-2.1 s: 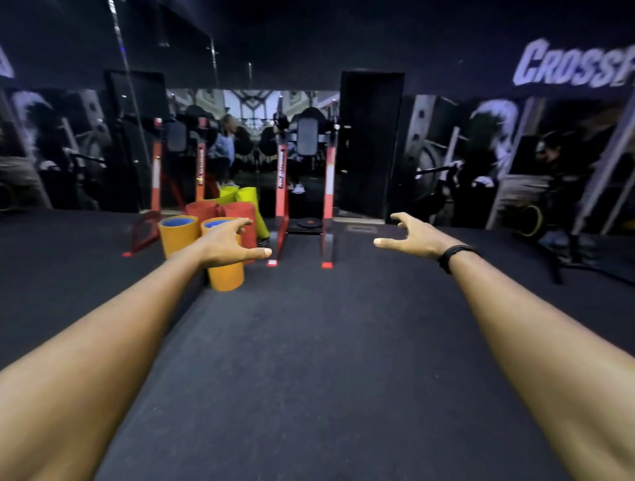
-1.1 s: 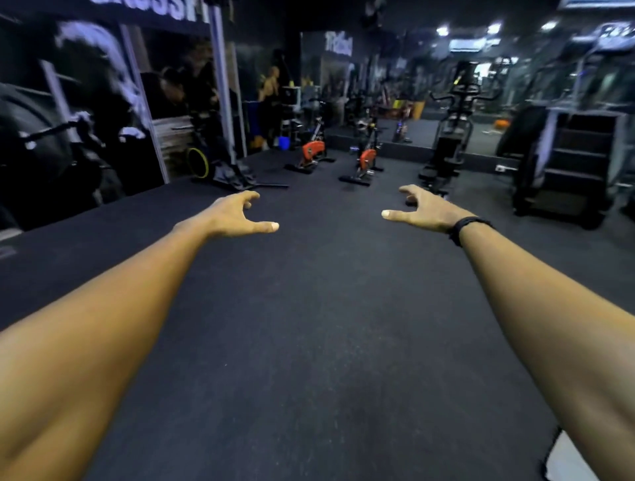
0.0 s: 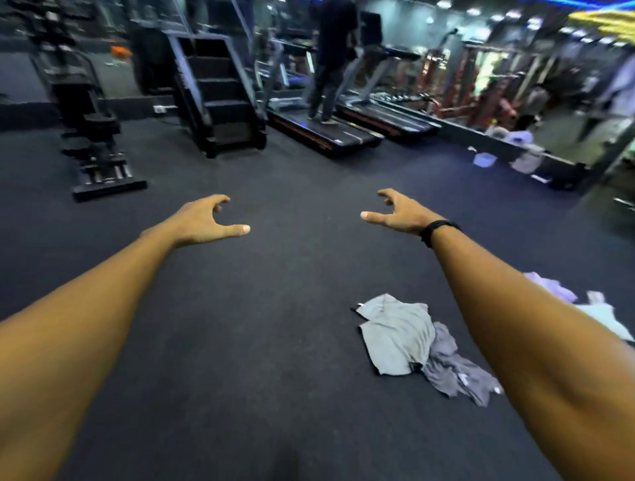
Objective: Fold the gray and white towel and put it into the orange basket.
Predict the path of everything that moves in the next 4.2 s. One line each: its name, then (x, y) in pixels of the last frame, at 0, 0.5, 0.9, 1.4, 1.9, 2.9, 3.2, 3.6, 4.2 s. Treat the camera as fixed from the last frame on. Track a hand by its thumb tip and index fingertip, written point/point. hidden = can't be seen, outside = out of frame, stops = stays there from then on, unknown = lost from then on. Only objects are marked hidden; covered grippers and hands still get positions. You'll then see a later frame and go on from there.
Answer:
gray and white towel with black trim: (396, 334) (396, 334) (396, 334) (396, 334) (397, 315) (572, 245) outside outside outside
left hand: (258, 225)/(237, 198) (353, 236)/(342, 223) (370, 286)/(362, 278) (354, 345)/(348, 338) (365, 314)/(359, 305) (591, 148)/(590, 129) outside outside outside
right hand: (362, 214)/(380, 194) (410, 241)/(424, 234) (393, 300)/(401, 298) (377, 373)/(385, 368) (402, 323)/(402, 320) outside outside outside outside

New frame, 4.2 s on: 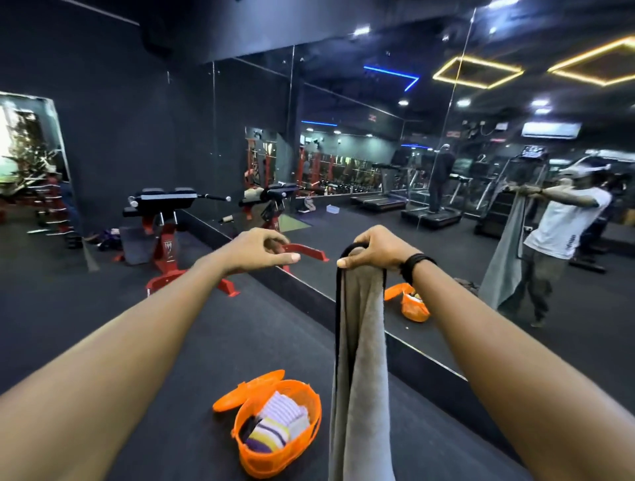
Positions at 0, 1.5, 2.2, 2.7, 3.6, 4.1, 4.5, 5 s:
gray and white towel with black trim: (361, 377) (318, 297) (306, 288) (298, 289) (310, 291) (288, 281) (294, 282) (304, 295)
left hand: (305, 259)/(297, 249) (301, 184)/(300, 187) (312, 223)/(313, 222) (300, 214)/(288, 225) (317, 228)/(317, 220) (289, 202)/(291, 197) (267, 211)/(263, 210) (284, 240)/(280, 242)
right hand: (339, 267)/(352, 264) (348, 260)/(359, 256) (336, 244)/(338, 240) (323, 217)/(321, 213) (321, 228)/(322, 231) (327, 249)/(327, 238) (324, 208)/(328, 206) (338, 235)/(337, 232)

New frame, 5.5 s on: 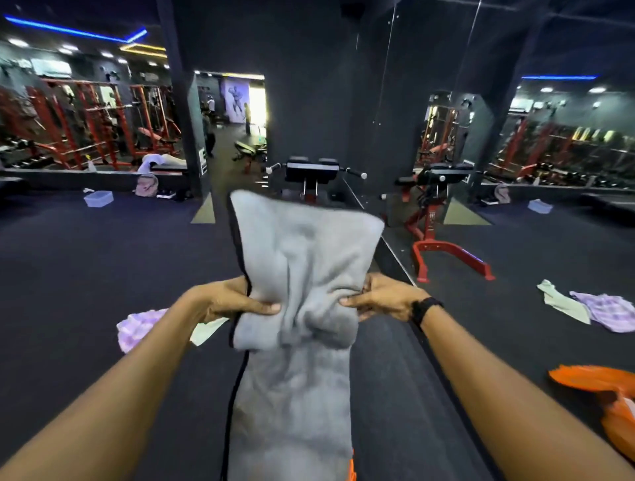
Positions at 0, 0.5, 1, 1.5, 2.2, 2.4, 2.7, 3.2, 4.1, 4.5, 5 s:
gray and white towel with black trim: (298, 327) (308, 382) (300, 390) (302, 376) (300, 369) (298, 366) (298, 361) (299, 377) (308, 315) (323, 345) (309, 355)
left hand: (275, 318)/(285, 302) (253, 308)/(266, 302) (263, 335)/(263, 321) (245, 288)/(249, 280) (244, 288)/(243, 282) (243, 283)/(242, 273) (241, 295)/(228, 280) (241, 316)/(238, 305) (263, 286)/(254, 289) (272, 322)/(235, 266) (259, 326)/(255, 311)
right hand: (342, 310)/(335, 303) (361, 289)/(348, 285) (349, 340)/(346, 331) (363, 279)/(357, 271) (359, 283)/(357, 277) (359, 280)/(353, 272) (363, 291)/(360, 284) (363, 303)/(364, 299) (361, 291)/(356, 289) (363, 293)/(380, 264) (370, 321)/(371, 307)

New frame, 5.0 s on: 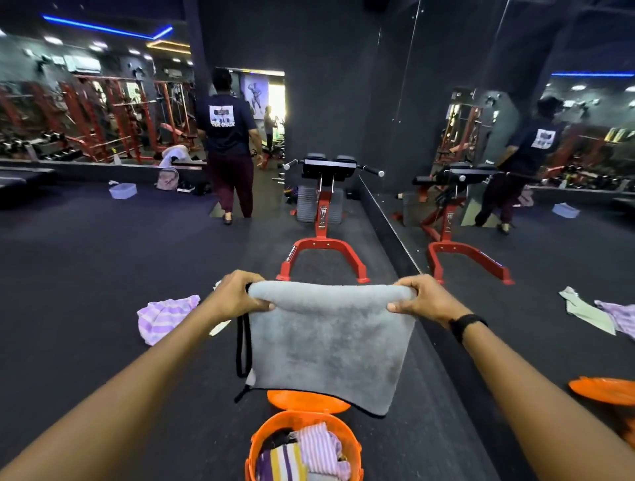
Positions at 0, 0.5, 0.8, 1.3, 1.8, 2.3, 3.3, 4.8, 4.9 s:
gray and white towel with black trim: (325, 342) (330, 359) (336, 346) (323, 288) (315, 277) (354, 275) (345, 390) (305, 460) (305, 460)
left hand: (278, 311)/(274, 296) (293, 294)/(270, 299) (323, 260)/(322, 283) (284, 256)/(292, 241) (247, 266)/(250, 265) (260, 257)/(251, 239) (261, 349)/(258, 343) (312, 424)/(303, 404) (310, 397)/(298, 377)
right hand: (387, 312)/(388, 299) (354, 283)/(379, 289) (311, 296)/(317, 292) (341, 328)/(341, 274) (374, 267)/(375, 257) (367, 233)/(380, 227) (345, 375)/(354, 365) (330, 427)/(338, 400) (333, 394)/(343, 372)

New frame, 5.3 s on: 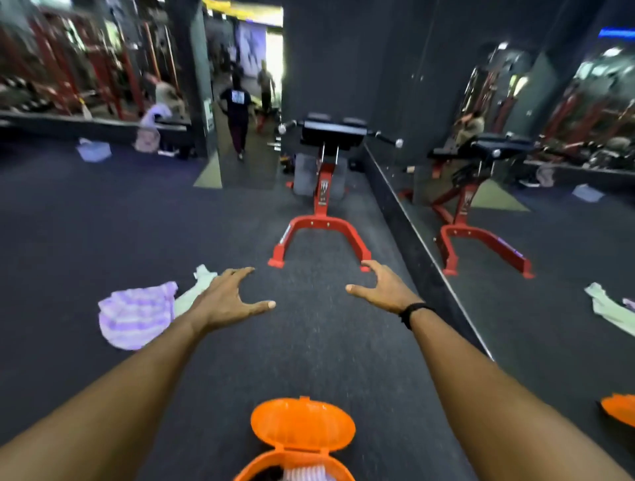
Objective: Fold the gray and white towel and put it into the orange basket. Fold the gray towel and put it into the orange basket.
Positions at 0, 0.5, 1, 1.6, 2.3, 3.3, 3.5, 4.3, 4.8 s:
left hand: (274, 299)/(250, 262) (240, 203)/(202, 142) unknown
right hand: (347, 283)/(363, 258) (423, 195)/(442, 157) outside unknown

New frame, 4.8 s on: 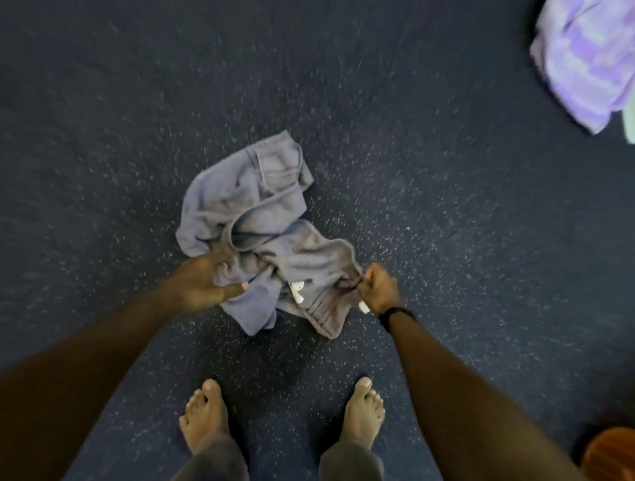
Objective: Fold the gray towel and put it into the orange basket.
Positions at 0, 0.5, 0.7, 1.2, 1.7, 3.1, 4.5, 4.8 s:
gray towel: (270, 238) (447, 17) hidden hidden hidden hidden hidden hidden

